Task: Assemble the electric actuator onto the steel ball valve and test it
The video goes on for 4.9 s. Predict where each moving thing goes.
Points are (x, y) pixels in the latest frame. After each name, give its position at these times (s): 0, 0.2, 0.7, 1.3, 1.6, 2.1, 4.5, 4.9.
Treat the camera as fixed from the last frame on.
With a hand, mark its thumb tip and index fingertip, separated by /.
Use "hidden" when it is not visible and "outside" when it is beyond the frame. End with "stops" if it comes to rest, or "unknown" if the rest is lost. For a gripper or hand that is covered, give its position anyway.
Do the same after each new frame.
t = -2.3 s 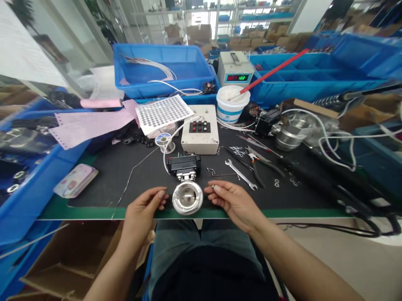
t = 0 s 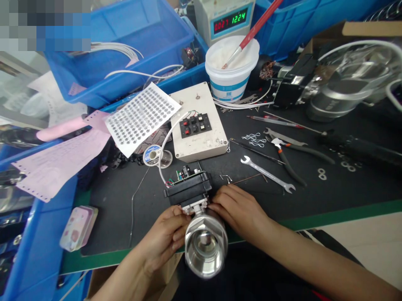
small steel nut: hidden hidden hidden (163, 227) (150, 244) hidden hidden hidden
left hand: (196, 218)/(184, 225) (193, 216)/(182, 222) (189, 220)/(185, 214) (158, 225)/(161, 209) (132, 236)/(149, 217) (170, 233)/(172, 219) (186, 233)/(187, 224) (181, 228)/(186, 226)
right hand: (211, 204)/(214, 209) (212, 205)/(214, 210) (222, 212)/(208, 204) (229, 215)/(211, 203) (224, 219)/(213, 210) (223, 217)/(214, 211) (232, 218)/(217, 217) (223, 221)/(211, 220)

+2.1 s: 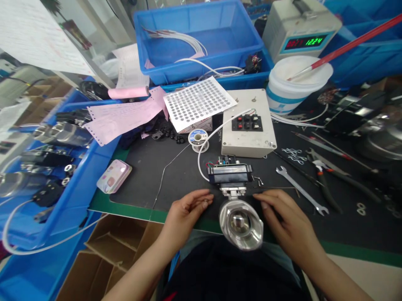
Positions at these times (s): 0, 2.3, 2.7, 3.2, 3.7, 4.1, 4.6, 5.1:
left hand: (209, 203)/(211, 193) (229, 206)/(229, 200) (225, 200)/(229, 200) (221, 200)/(224, 200) (215, 198)/(216, 195) (210, 206)/(213, 194) (233, 238)/(209, 196) (234, 231)/(209, 196)
right hand: (263, 205)/(254, 198) (277, 207)/(261, 203) (265, 208)/(253, 204) (254, 201)/(244, 201) (247, 192)/(240, 201) (254, 200)/(244, 207) (264, 217)/(256, 208) (264, 221)/(253, 208)

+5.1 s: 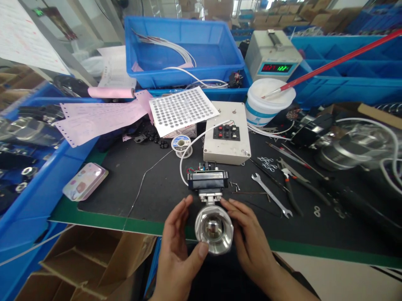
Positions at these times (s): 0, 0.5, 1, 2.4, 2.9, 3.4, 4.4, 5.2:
steel ball valve with black actuator: (212, 209) (213, 209) (215, 208) (206, 203) (205, 202) (206, 199) stops
silver open-end wrench: (272, 195) (272, 195) (272, 195) (244, 203) (245, 200) stops
left hand: (204, 237)/(186, 202) (207, 236)/(194, 202) (211, 236)/(197, 204) (256, 264)/(259, 252) (256, 263)/(244, 261) (254, 251)/(248, 245) (255, 255)/(243, 252) (257, 256)/(242, 253)
right hand: (235, 226)/(225, 214) (235, 225)/(225, 207) (275, 205)/(270, 199) (230, 201)/(234, 208) (234, 201)/(245, 206) (228, 198)/(241, 204) (223, 197)/(242, 206) (236, 195)/(249, 203)

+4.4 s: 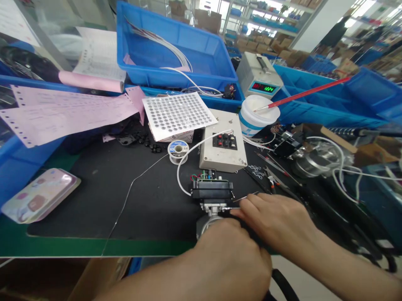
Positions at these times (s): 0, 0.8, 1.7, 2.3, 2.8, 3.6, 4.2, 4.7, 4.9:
steel ball valve with black actuator: (212, 209) (215, 208) (216, 229) (199, 234) (201, 227) (198, 225) (198, 231) (196, 219) (195, 217)
silver open-end wrench: (244, 210) (249, 207) (246, 223) (233, 226) (230, 220) (229, 219) (235, 223) (227, 215) (225, 213)
left hand: (266, 264)/(254, 263) (270, 266)/(255, 265) (218, 263)/(231, 265) (195, 271)/(201, 272) (197, 263)/(207, 266) (197, 262)/(207, 266) (194, 268)/(204, 274) (195, 257)/(206, 261) (194, 254)/(198, 262)
right hand: (235, 208)/(251, 216) (248, 206)/(255, 212) (244, 218)/(239, 221) (226, 222)/(235, 225) (221, 215)/(231, 221) (222, 216)/(231, 220) (226, 220)/(234, 223) (220, 214)/(231, 220) (218, 212)/(224, 218)

